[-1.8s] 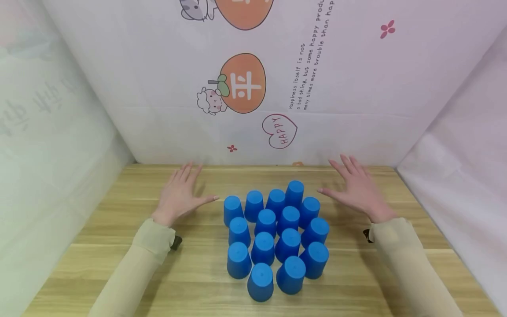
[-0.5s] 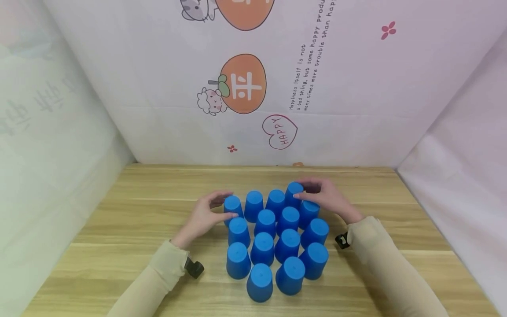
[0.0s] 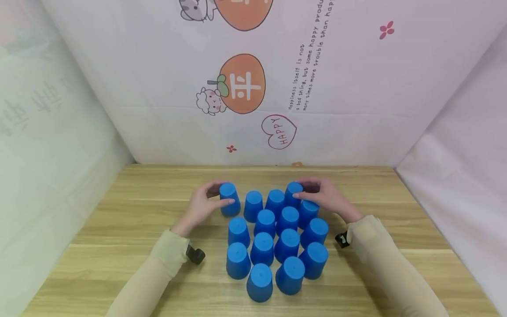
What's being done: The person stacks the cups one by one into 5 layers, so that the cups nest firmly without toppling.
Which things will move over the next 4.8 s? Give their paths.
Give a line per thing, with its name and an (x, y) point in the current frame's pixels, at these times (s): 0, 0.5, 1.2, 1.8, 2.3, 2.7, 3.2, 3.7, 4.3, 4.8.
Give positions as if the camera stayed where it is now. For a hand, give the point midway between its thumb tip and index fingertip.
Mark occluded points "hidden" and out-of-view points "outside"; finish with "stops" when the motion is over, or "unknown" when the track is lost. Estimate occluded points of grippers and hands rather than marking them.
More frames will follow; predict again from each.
blue plastic cup: (229, 199) (225, 182) (221, 178) stops
blue plastic cup: (293, 195) (293, 195) (293, 195) (294, 180) (273, 150) (253, 160) (245, 174) (240, 178) stops
left hand: (236, 191) (231, 175) (227, 170) (226, 171) (226, 171) (226, 171) (226, 171) (225, 171) (226, 171) (224, 167)
right hand: (300, 188) (300, 188) (300, 188) (302, 171) (283, 143) (260, 152) (251, 165) (245, 170) (273, 151) (306, 173)

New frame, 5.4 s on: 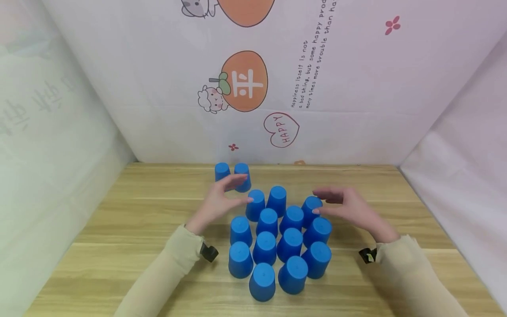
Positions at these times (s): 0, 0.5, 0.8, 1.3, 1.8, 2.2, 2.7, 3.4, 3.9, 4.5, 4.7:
blue plastic cup: (255, 205) (256, 206) (256, 205) (257, 197) (260, 166) (260, 177) stops
left hand: (254, 187) (265, 197) (265, 197) (264, 187) (264, 160) (266, 169) (268, 170) (258, 160) (245, 173) (252, 209) (254, 218)

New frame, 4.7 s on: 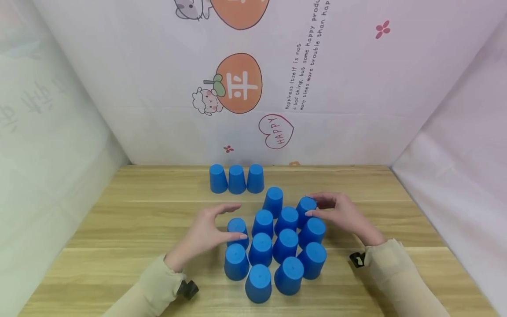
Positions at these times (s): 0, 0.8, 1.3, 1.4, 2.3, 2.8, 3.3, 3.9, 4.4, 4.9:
blue plastic cup: (306, 211) (305, 208) (296, 186) (293, 183) (276, 177) stops
blue plastic cup: (312, 232) (312, 232) (312, 232) (312, 232) (312, 232) (312, 232) (312, 232) (312, 232) (312, 232) (313, 219)
right hand: (313, 205) (312, 201) (305, 178) (302, 175) (282, 169) (283, 168) (304, 172) (317, 207) (318, 227) (322, 210)

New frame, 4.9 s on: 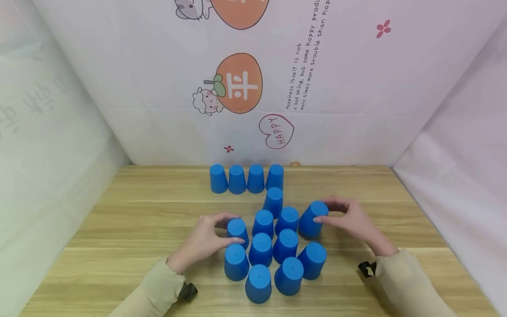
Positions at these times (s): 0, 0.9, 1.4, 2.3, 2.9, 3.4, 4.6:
blue plastic cup: (314, 219) (301, 179) (296, 180) stops
blue plastic cup: (238, 232) (237, 233) (237, 232) (237, 233) (237, 233) (229, 190) (225, 160)
left hand: (247, 229) (247, 229) (247, 229) (247, 228) (247, 229) (239, 184) (229, 149)
right hand: (322, 210) (309, 172) (302, 172) (306, 179) (295, 216) (295, 217) (303, 211)

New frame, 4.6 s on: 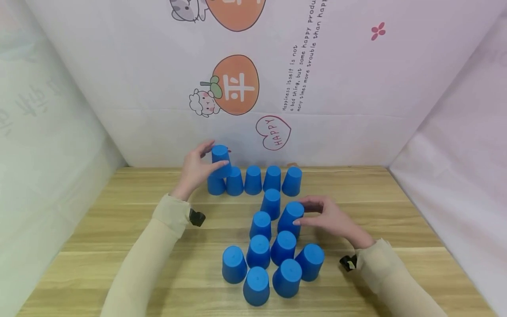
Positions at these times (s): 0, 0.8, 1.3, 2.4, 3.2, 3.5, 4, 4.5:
blue plastic cup: (291, 217) (297, 177) (290, 158) stops
blue plastic cup: (234, 264) (234, 264) (234, 264) (231, 258) (230, 215) (235, 182) (238, 139) (239, 145)
left hand: (226, 150) (236, 187) (240, 236) (236, 250) (232, 210) (236, 175) (240, 130) (242, 136)
right hand: (300, 212) (308, 170) (298, 152) (303, 155) (279, 189) (277, 195) stops

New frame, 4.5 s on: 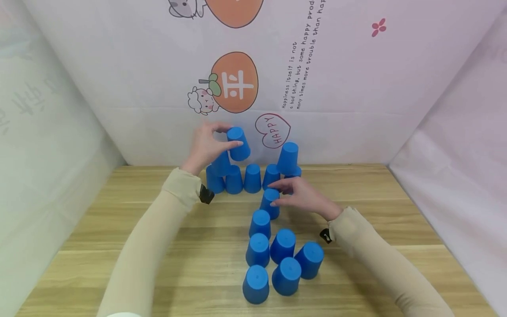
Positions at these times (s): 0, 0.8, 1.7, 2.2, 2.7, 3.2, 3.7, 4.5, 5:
blue plastic cup: (238, 144) (240, 156) stops
blue plastic cup: (270, 203) (272, 164) (266, 153) stops
blue plastic cup: (257, 250) (257, 250) (257, 250) (257, 250) (257, 250) (257, 250) (257, 250) (258, 249) (250, 238)
left hand: (241, 134) (247, 147) (245, 143) (247, 176) (251, 215) (260, 246) (262, 243) (265, 243) (256, 231)
right hand: (275, 196) (283, 153) (271, 144) (271, 148) (274, 148) (283, 174) (286, 229) (287, 238) (287, 238)

